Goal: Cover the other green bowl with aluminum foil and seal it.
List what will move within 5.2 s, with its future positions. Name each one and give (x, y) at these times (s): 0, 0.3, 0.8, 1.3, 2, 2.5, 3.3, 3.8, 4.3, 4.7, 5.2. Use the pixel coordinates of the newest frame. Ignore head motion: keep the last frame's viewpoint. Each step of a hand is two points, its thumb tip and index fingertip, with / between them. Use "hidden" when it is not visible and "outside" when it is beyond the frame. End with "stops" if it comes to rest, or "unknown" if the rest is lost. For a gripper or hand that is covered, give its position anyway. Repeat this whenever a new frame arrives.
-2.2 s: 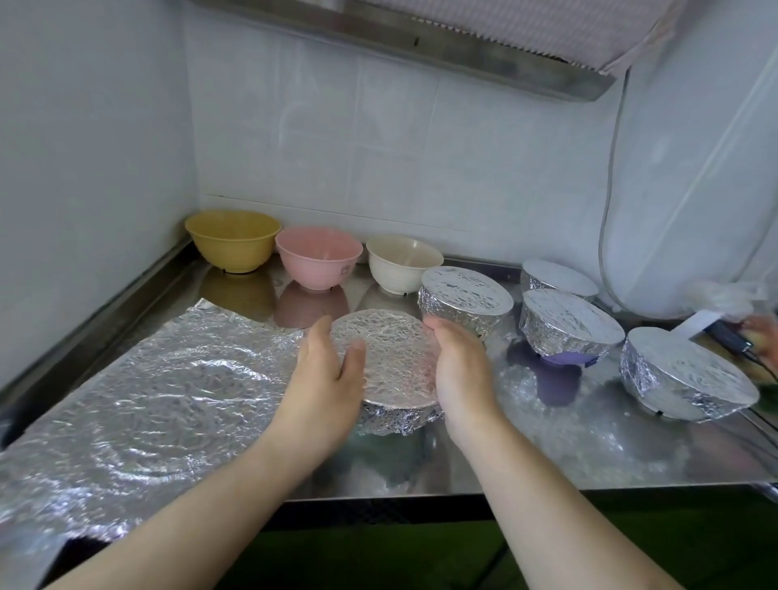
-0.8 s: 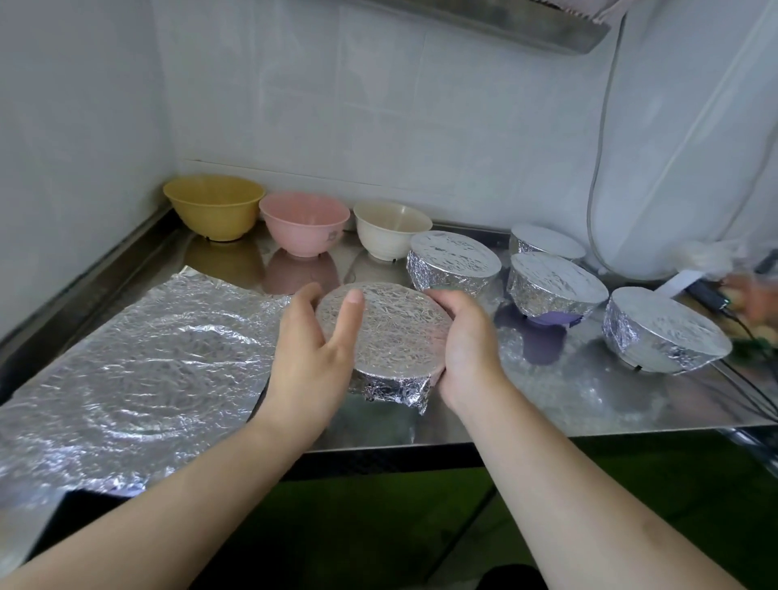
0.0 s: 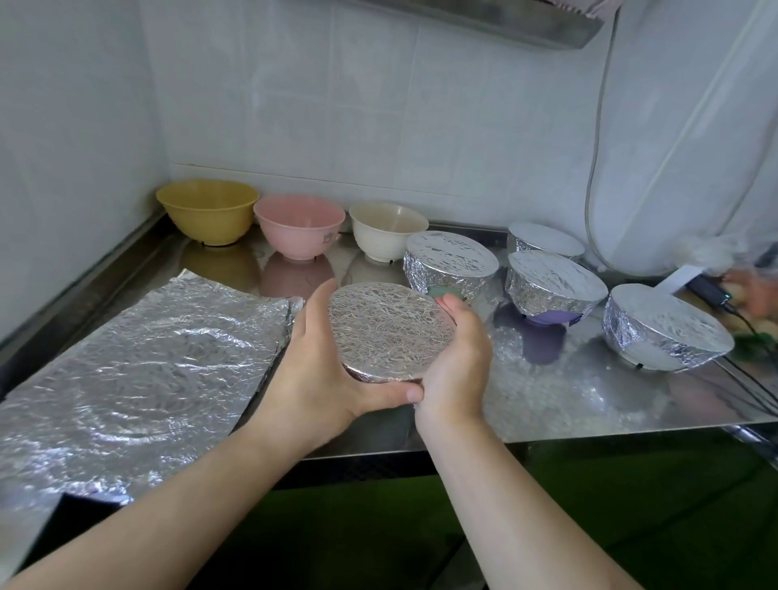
foil-covered green bowl: (388, 336) (387, 336) (386, 335) (386, 340) (379, 349) (384, 348) (392, 344) (392, 345) (396, 343) stops
left hand: (421, 399)/(337, 278) (422, 408)/(339, 276) (419, 404)/(340, 279) (370, 313)/(319, 283) (330, 292)/(321, 292) (323, 286)/(329, 329) (330, 324)/(338, 295) (322, 324)/(358, 299) (325, 293)/(332, 276) (335, 315)/(344, 281) (339, 318)/(350, 286)
right hand: (448, 301)/(435, 290) (443, 300)/(435, 288) (441, 302)/(438, 286) (434, 283)/(412, 287) (428, 292)/(403, 295) (443, 294)/(420, 294) (449, 289)/(424, 287) (464, 323)/(431, 309) (472, 293)/(451, 286) (463, 302)/(444, 294) (456, 314)/(445, 297)

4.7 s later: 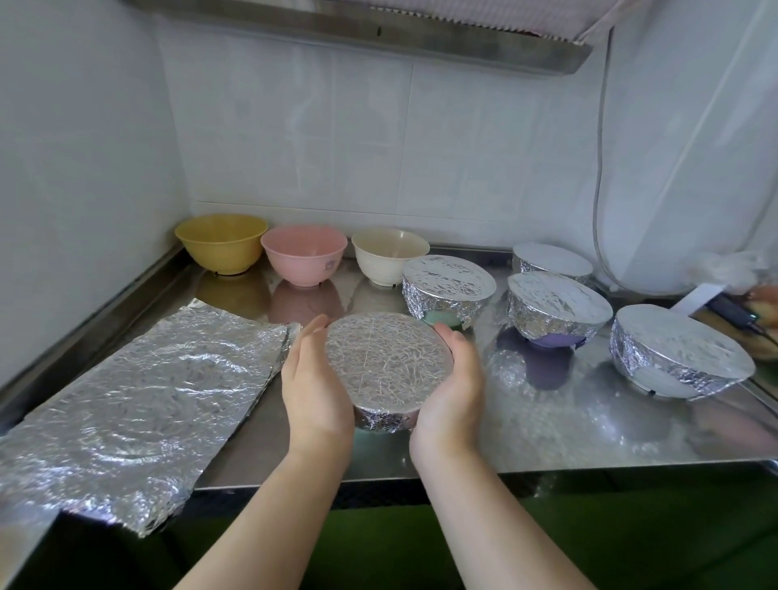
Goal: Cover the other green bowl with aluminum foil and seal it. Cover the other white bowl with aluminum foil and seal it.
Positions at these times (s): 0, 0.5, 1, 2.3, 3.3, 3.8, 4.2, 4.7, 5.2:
foil-covered green bowl: (387, 369) (383, 369) (386, 370) (398, 368) (410, 373) (438, 338) (498, 207) (485, 219) (480, 240)
left hand: (317, 342)/(329, 309) (321, 345)/(334, 314) (349, 320)/(368, 311) (338, 342)/(345, 328) (334, 350)/(341, 346) (371, 310)/(377, 307) (456, 171)/(455, 195) (457, 184)/(444, 204) (466, 208)/(439, 213)
right hand: (442, 329)/(429, 320) (436, 341)/(429, 323) (409, 296)/(402, 320) (447, 323)/(433, 314) (479, 346)/(456, 345) (508, 319)/(490, 335) (557, 200)/(532, 206) (519, 197)/(510, 220) (491, 209)/(493, 230)

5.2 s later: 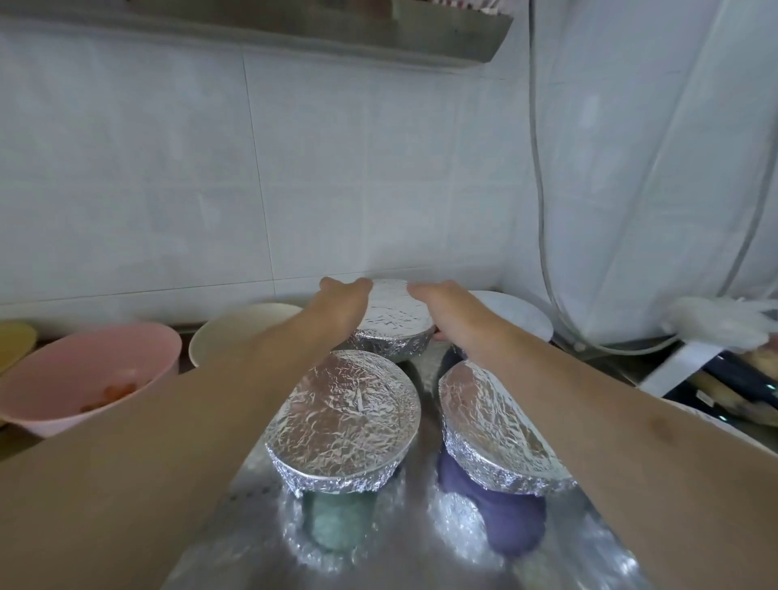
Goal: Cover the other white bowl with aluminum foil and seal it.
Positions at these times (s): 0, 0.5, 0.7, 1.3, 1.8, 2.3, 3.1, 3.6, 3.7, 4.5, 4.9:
foil-covered green bowl: (393, 317) (383, 330) stops
white bowl with carrot pieces: (237, 335) (237, 335) (237, 335) (241, 320) outside hidden hidden hidden hidden hidden hidden
left hand: (363, 275)/(329, 280) (350, 290)/(338, 301) (268, 312)/(276, 324) (215, 358)/(229, 367) (53, 521)/outside outside outside outside unknown
right hand: (398, 279)/(410, 297) (440, 322)/(442, 314) (371, 308)/(356, 308) (308, 333)/(306, 347) (107, 502)/(173, 469) outside outside outside outside outside outside

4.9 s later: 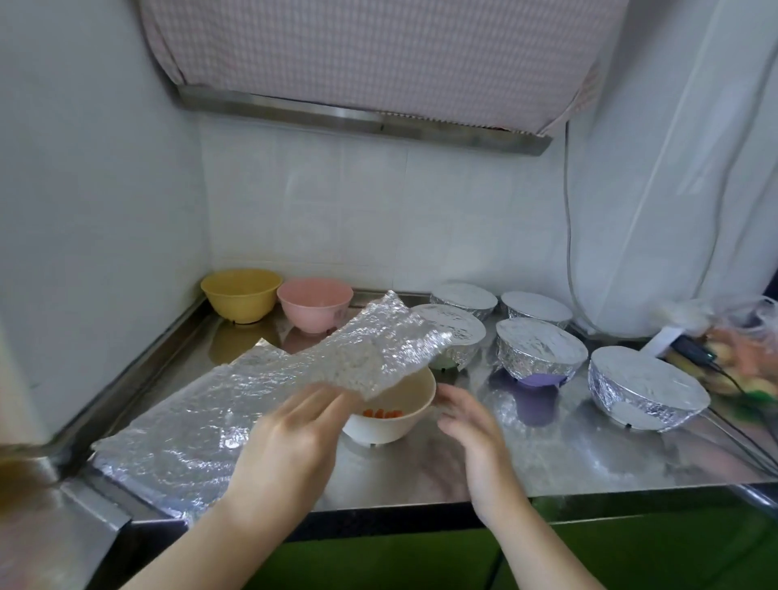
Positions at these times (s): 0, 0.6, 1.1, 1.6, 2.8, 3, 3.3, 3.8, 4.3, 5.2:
aluminum foil sheet: (334, 362) (364, 362) (372, 379) (383, 390) (377, 404) (380, 405) (378, 402) (378, 394) (380, 399) (381, 418)
left hand: (320, 419)/(351, 407) (365, 395)/(351, 373) (374, 368)/(354, 358) (398, 380)/(364, 346) (378, 367)/(357, 364) (375, 367)/(355, 357) (374, 369)/(356, 349) (373, 367)/(355, 357) (383, 371)/(354, 348) (373, 372)/(346, 351)
right hand: (440, 423)/(433, 390) (442, 372)/(463, 394) (454, 388)/(450, 393) (402, 346)/(396, 326) (380, 353)/(373, 338) (382, 356)/(374, 341) (388, 357)/(387, 369) (386, 360)/(397, 360) (393, 357)/(400, 340) (370, 341)/(369, 363)

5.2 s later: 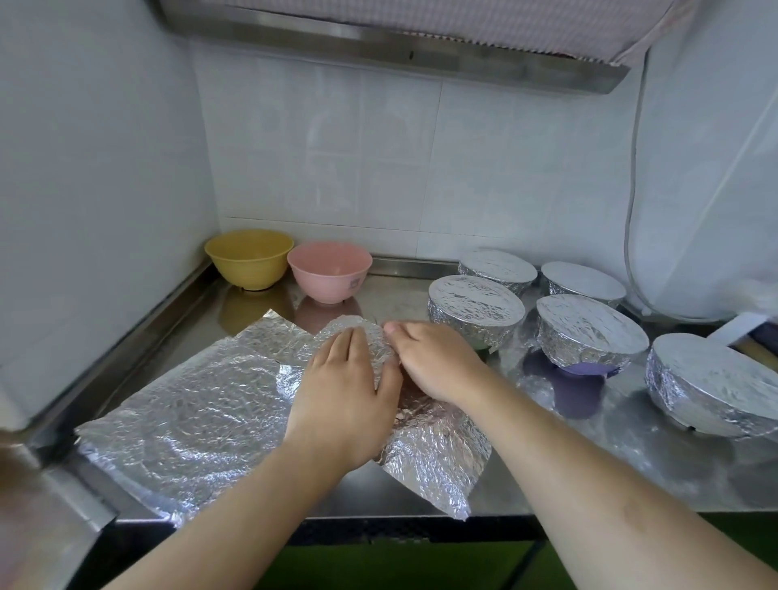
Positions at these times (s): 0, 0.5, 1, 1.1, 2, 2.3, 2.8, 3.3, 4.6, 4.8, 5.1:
aluminum foil sheet: (401, 414) (402, 409) (390, 408) (391, 408) (390, 413) (386, 415) (396, 402) (407, 405) (405, 380) stops
left hand: (392, 362)/(361, 332) (370, 359)/(365, 352) (381, 347)/(370, 351) (380, 352)/(367, 368) (392, 349)/(375, 368) (387, 360)/(369, 378) (390, 362)/(380, 354) (410, 364)/(391, 330) (431, 449)/(359, 320) (418, 456)/(362, 318) (400, 462)/(371, 316)
right hand: (390, 322)/(389, 345) (399, 327)/(389, 347) (415, 348)/(417, 352) (415, 349)/(415, 354) (427, 357)/(415, 354) (416, 357)/(431, 322) (413, 348)/(417, 340) (419, 341)/(429, 318) (411, 452)/(440, 324) stops

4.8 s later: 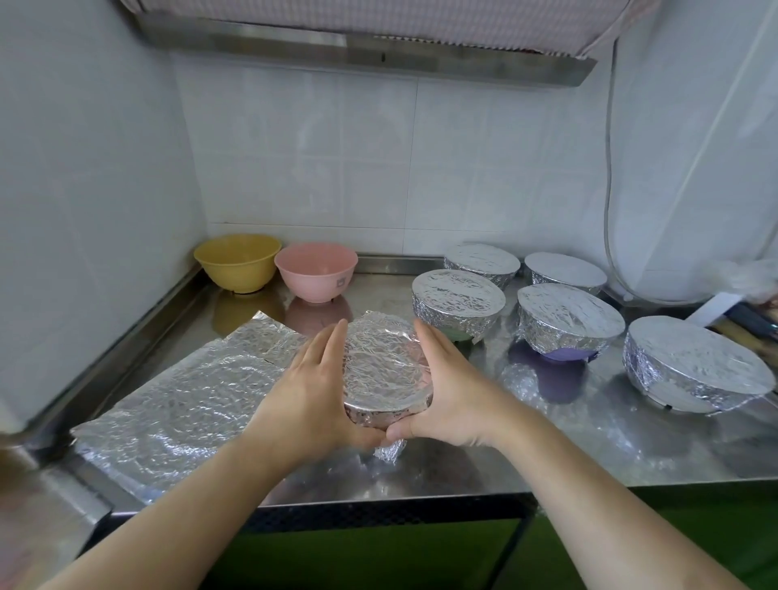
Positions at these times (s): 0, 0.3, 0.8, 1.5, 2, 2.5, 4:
left hand: (397, 442)/(342, 313) (381, 449)/(349, 311) (410, 384)/(356, 324) (385, 365)/(323, 327) (406, 368)/(316, 326) (448, 406)/(347, 330) (442, 405)/(348, 301)
right hand: (383, 438)/(415, 313) (388, 436)/(416, 311) (387, 340)/(394, 311) (409, 335)/(414, 313) (443, 335)/(439, 353) (415, 335)/(412, 311) (414, 322)/(429, 295)

